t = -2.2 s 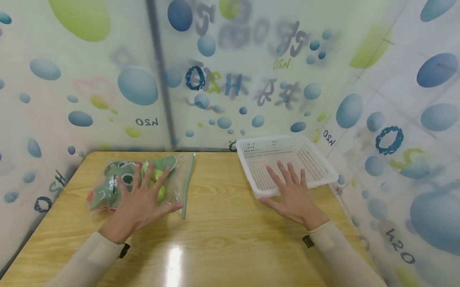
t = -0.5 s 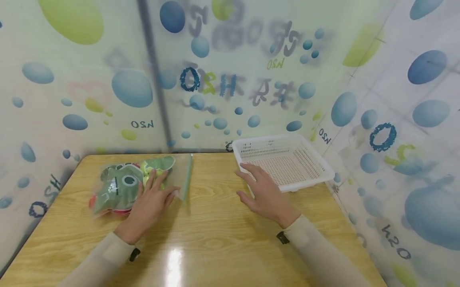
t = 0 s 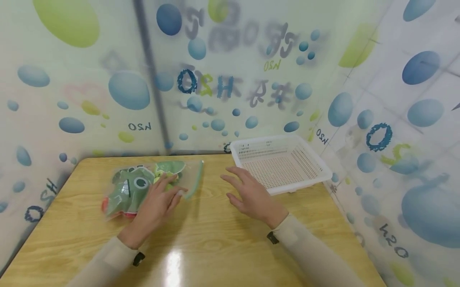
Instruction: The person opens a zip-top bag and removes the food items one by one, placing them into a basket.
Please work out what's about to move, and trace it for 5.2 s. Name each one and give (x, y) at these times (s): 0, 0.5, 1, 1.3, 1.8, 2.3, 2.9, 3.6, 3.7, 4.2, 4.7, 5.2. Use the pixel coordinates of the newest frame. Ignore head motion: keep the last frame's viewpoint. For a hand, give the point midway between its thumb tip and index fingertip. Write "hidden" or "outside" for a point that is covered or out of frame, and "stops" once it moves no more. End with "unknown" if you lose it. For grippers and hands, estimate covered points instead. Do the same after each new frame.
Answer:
clear zip-top bag with green cartoon print: (147, 188) (161, 187) (173, 188) (173, 189) (172, 188) (177, 183) (180, 179) (179, 179) (179, 179) (185, 178) (196, 175) (192, 172)
green pear: hidden hidden hidden hidden hidden hidden (182, 191) (182, 198) (182, 199) (183, 203) (191, 197) (185, 195)
left hand: (179, 193) (187, 192) (194, 195) (194, 197) (189, 200) (193, 185) (183, 190) (190, 189) (189, 187) (193, 180) (199, 177) (212, 188)
right hand: (220, 186) (213, 187) (216, 188) (217, 191) (216, 188) (214, 189) (214, 189) (205, 195) (208, 196) (222, 194) (225, 190) (216, 189)

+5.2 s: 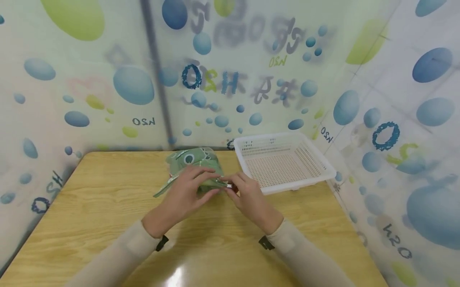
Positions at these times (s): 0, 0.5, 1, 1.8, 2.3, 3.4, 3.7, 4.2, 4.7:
green pear: (188, 191) (182, 190) (175, 188) (185, 190) (191, 191) (191, 190) (192, 190) (193, 191) (196, 192)
left hand: (215, 184) (218, 188) (218, 188) (206, 185) (186, 185) (159, 189) (176, 186) (191, 191) (192, 186)
right hand: (219, 185) (218, 185) (219, 188) (227, 187) (235, 183) (240, 178) (239, 177) (238, 180) (222, 192)

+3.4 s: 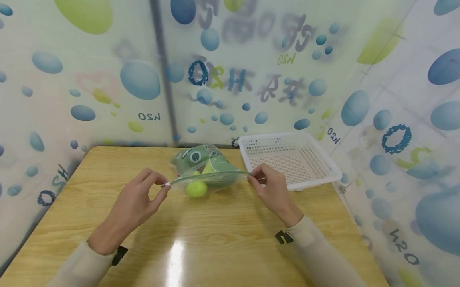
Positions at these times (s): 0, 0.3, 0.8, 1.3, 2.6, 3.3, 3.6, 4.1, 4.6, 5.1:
green pear: (209, 171) (209, 172) (209, 172) (208, 175) (210, 179) (212, 175) (210, 175) (208, 177) (210, 181) (212, 176)
left hand: (164, 187) (181, 184) (196, 189) (197, 184) (203, 180) (201, 173) (200, 174) (200, 173) (201, 171) (199, 169)
right hand: (246, 177) (244, 177) (243, 179) (227, 191) (214, 218) (207, 183) (206, 179) (206, 177) (205, 181) (207, 176)

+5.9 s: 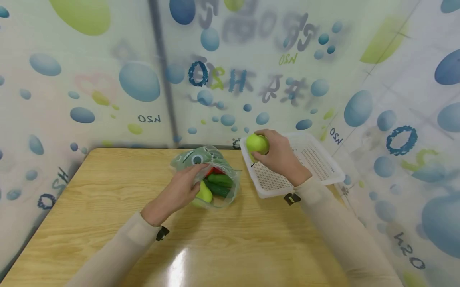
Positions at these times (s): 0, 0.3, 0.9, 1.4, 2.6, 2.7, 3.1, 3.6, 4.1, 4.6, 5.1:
green pear: (257, 145) (275, 142) (296, 159) (298, 167) stops
right hand: (251, 144) (271, 140) (294, 157) (291, 153) (217, 184) (212, 187) (204, 191) (201, 193) (200, 194) (202, 196) (205, 194)

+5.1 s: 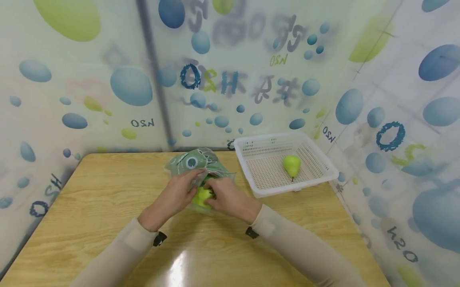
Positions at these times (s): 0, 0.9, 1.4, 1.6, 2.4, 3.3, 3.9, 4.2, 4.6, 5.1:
green pear: (203, 196) (209, 188) (213, 180) (214, 178) (233, 156) (267, 150) (273, 155) stops
right hand: (200, 196) (210, 185) (214, 178) (216, 176) (236, 154) (268, 145) (272, 148) (272, 148) (269, 145) (266, 145)

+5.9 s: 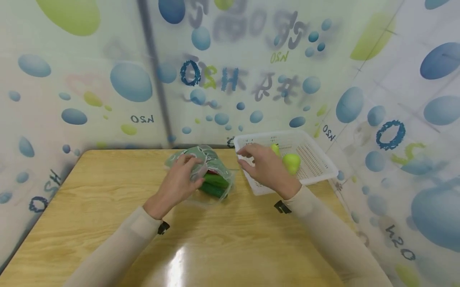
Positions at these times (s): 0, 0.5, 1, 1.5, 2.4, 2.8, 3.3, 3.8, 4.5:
dark green vegetable: (215, 181) (215, 181) (215, 181) (215, 181) (202, 182) (204, 181) (208, 182) (206, 185) (211, 183)
left hand: (199, 170) (197, 173) (193, 170) (189, 172) (187, 175) (189, 178) (192, 180) stops
right hand: (234, 158) (205, 190) (207, 195) (206, 192) (202, 185) (200, 185) (202, 185) (202, 186) (207, 184)

